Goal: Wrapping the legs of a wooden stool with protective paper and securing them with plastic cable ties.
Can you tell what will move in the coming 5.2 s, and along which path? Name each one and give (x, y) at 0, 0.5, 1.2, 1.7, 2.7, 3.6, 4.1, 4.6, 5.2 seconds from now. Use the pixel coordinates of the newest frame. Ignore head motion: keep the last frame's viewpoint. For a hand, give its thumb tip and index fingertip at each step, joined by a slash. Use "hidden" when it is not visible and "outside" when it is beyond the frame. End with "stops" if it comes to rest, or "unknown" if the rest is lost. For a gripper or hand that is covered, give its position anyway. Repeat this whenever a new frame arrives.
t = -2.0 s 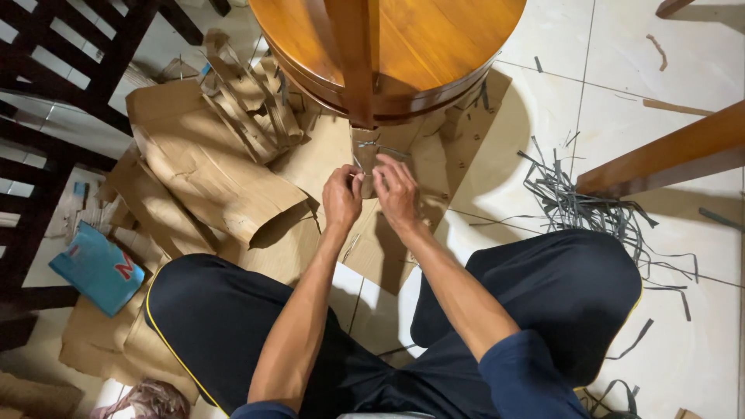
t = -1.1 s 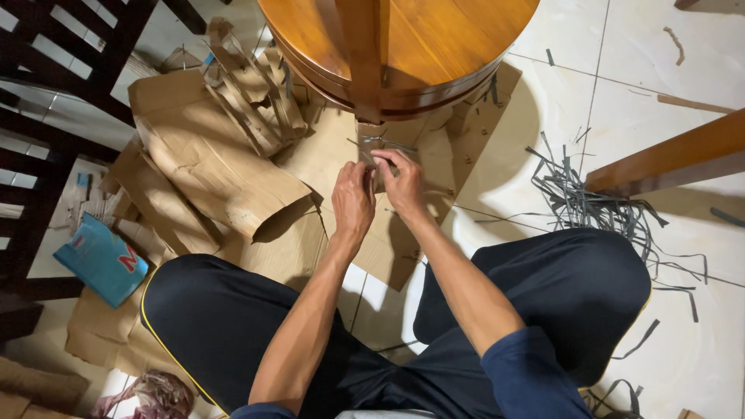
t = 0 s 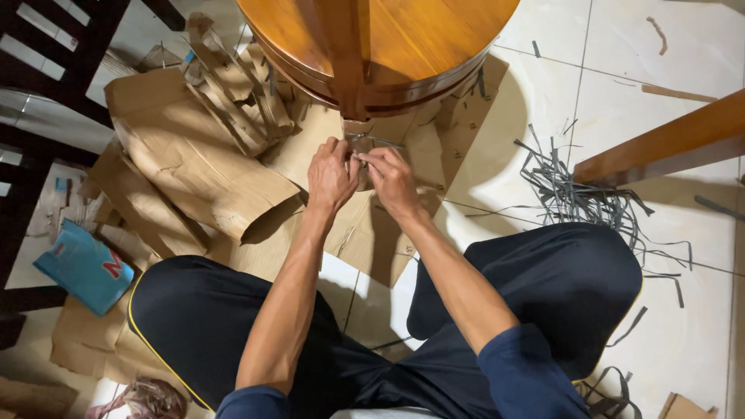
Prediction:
grey plastic tie strip: (359, 156) (359, 158) (363, 141) (364, 135) (366, 147) stops
left hand: (354, 157)/(350, 158) (358, 158)/(361, 165) (337, 142)/(341, 142) (358, 141)/(358, 144) (364, 147)/(365, 148) (365, 151)/(364, 148) (366, 153)/(363, 149) (365, 154)/(364, 151) (360, 152)/(361, 147)
right hand: (369, 165)/(359, 158) (372, 166)/(361, 159) (395, 141)/(386, 138) (393, 117)/(383, 125) (374, 155)/(366, 154) (371, 152)/(371, 148) (373, 148)/(374, 148) (367, 147)/(374, 145) (367, 162)/(364, 144)

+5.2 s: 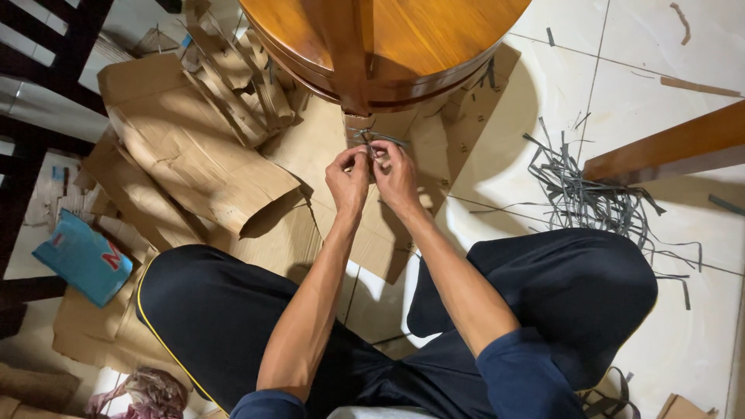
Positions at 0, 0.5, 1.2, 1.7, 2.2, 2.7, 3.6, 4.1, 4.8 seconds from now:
grey plastic tie strip: hidden hidden hidden hidden hidden hidden hidden (617, 307) (386, 235)
left hand: (364, 152)/(366, 147) (367, 155)/(365, 149) (365, 150)/(363, 148) (357, 154)/(356, 154) (381, 222)/(380, 220) (386, 220)/(383, 218) (364, 241)/(356, 242) (389, 228)/(386, 227) (397, 203)/(406, 234)
right hand: (372, 163)/(369, 144) (377, 147)/(373, 147) (377, 148)/(374, 150) (400, 170)/(394, 178) (384, 216)/(382, 216) (402, 211)/(405, 201) (549, 259)/(555, 252) (652, 295)/(651, 287) (429, 292)/(428, 279)

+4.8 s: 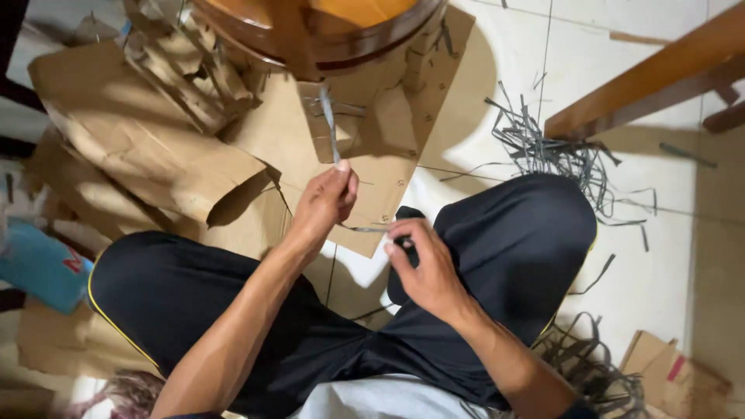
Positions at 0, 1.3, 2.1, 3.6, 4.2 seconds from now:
grey plastic tie strip: (342, 196) (334, 148) (325, 140) (324, 150) (324, 144)
left hand: (349, 163)/(362, 194) (315, 128)/(304, 114) (298, 123)/(298, 118) (317, 159)/(322, 155) (333, 155)/(335, 149)
right hand: (388, 244)/(386, 233) (357, 138)/(355, 144) (309, 135)/(339, 153) (332, 145)/(331, 138) (332, 153)/(315, 141)

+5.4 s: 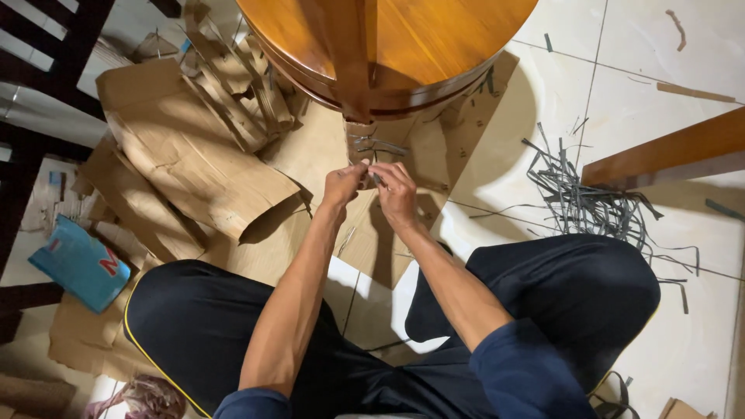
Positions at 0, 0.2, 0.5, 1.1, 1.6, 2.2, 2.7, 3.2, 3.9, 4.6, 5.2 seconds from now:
grey plastic tie strip: (369, 171) (366, 170) (373, 162) (367, 153) (372, 154) (370, 160) (367, 161) (366, 160) (366, 156) stops
left hand: (366, 165)/(367, 174) (365, 165)/(365, 170) (352, 161)/(354, 162) (342, 158)/(348, 158) (367, 156)/(365, 155) (363, 160)/(362, 160) (365, 159)/(364, 157) (365, 155)/(366, 152) (363, 158)/(363, 157) (366, 154)/(363, 153) (346, 156)/(345, 156)
right hand: (371, 176)/(368, 171) (371, 172)/(367, 168) (394, 155)/(378, 156) (392, 127)/(385, 133) (393, 123)/(386, 130) (377, 160)/(379, 163) (373, 166)/(368, 163) (368, 163)/(367, 168) (369, 155)/(369, 157) (370, 151)/(367, 152) (394, 158)/(387, 160)

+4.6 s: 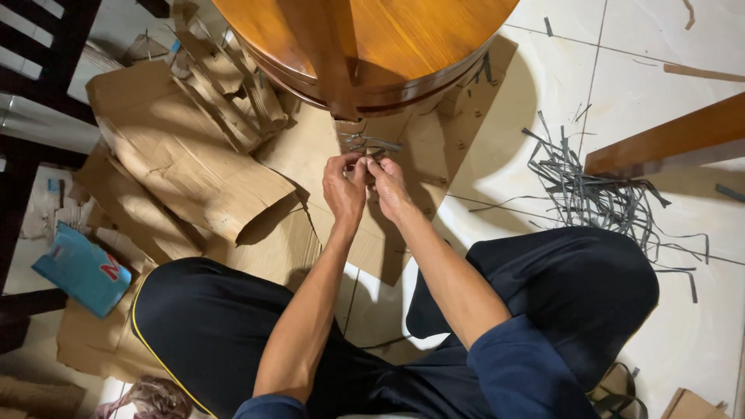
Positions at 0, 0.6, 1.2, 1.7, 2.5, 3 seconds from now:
left hand: (362, 161)/(360, 160) (343, 162)/(342, 163) (381, 237)/(378, 234) (382, 244)/(381, 239) (369, 256)/(365, 253) (370, 257)/(365, 254)
right hand: (367, 156)/(365, 157) (393, 161)/(386, 164) (383, 229)/(379, 228) (440, 339)/(437, 327) (555, 285)/(561, 276) (558, 284)/(567, 273)

